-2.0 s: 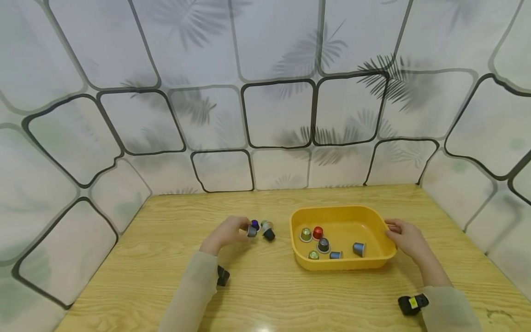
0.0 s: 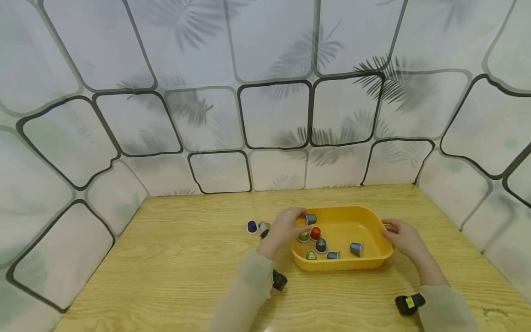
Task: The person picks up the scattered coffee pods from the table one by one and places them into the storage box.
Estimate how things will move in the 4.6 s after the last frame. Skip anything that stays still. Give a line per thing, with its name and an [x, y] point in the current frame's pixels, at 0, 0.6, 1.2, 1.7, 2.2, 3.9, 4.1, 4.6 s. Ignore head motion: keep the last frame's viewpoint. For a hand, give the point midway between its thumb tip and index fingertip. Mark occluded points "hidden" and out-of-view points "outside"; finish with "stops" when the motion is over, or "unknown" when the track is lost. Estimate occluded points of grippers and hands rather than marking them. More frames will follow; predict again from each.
gray-blue coffee pod: [311, 219] [327, 223] [337, 232] [340, 237] [340, 245] [338, 247] stops
left hand: [310, 219] [325, 224] [336, 235] [338, 240] [336, 248] [334, 247] [335, 246] [338, 240]

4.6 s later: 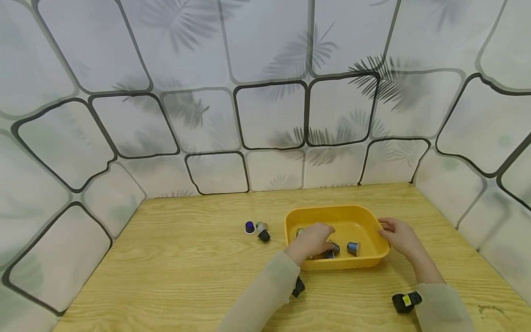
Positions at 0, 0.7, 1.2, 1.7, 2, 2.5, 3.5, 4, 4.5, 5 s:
left hand: [335, 239] [335, 230] [316, 223] [296, 219] [285, 217] [275, 217] [268, 227] [269, 231] [270, 235] [271, 242]

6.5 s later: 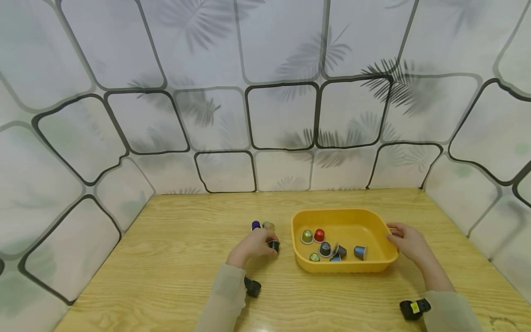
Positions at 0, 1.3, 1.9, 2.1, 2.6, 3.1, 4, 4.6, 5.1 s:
black coffee pod: [274, 245] [264, 219] [265, 218] [270, 219] [283, 215] [301, 214] [332, 221] [337, 227] [337, 231]
left hand: [278, 247] [268, 219] [268, 217] [273, 218] [287, 215] [305, 214] [336, 222] [341, 230] [341, 233]

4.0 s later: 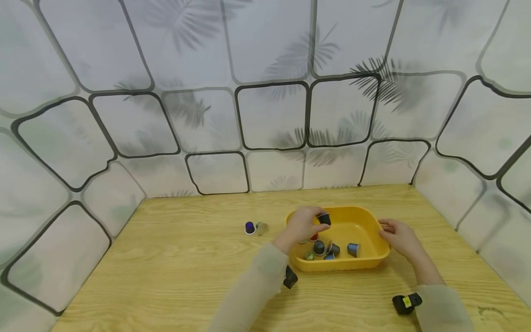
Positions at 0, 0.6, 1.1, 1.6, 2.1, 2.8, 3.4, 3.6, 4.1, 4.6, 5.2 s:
black coffee pod: [324, 219] [329, 225] [330, 229] [328, 234] [329, 237] stops
left hand: [329, 221] [334, 228] [334, 231] [333, 235] [332, 240] [332, 242] [334, 238] [334, 232] [331, 227] [324, 226] [303, 222]

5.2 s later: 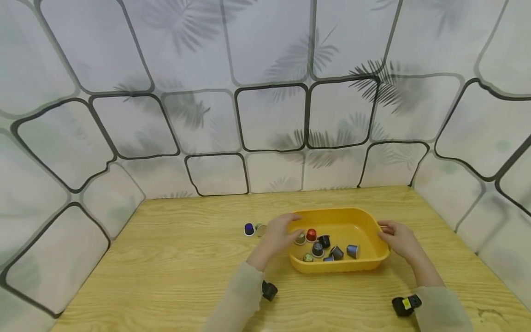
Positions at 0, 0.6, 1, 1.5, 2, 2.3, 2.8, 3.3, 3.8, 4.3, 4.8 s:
indigo coffee pod: [249, 229] [249, 229] [249, 229] [249, 229] [249, 228] [250, 231] [252, 241] [251, 242] [252, 225] [252, 221] [264, 220]
left hand: [302, 223] [276, 220] [267, 218] [257, 219] [254, 225] [255, 229] [254, 240] [252, 241] [253, 226] [254, 220] [266, 220]

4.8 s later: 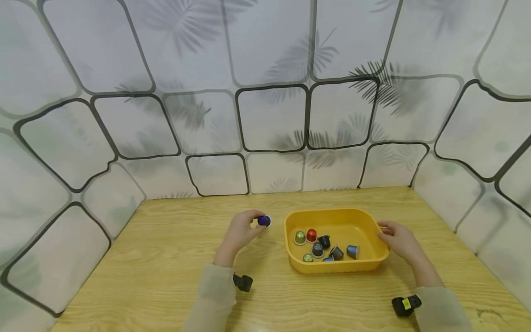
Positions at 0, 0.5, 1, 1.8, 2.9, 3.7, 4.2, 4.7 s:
indigo coffee pod: [264, 220] [286, 223] [300, 225] [324, 223] [338, 232] [337, 242] stops
left hand: [266, 220] [287, 223] [301, 225] [327, 223] [341, 231] [338, 242] stops

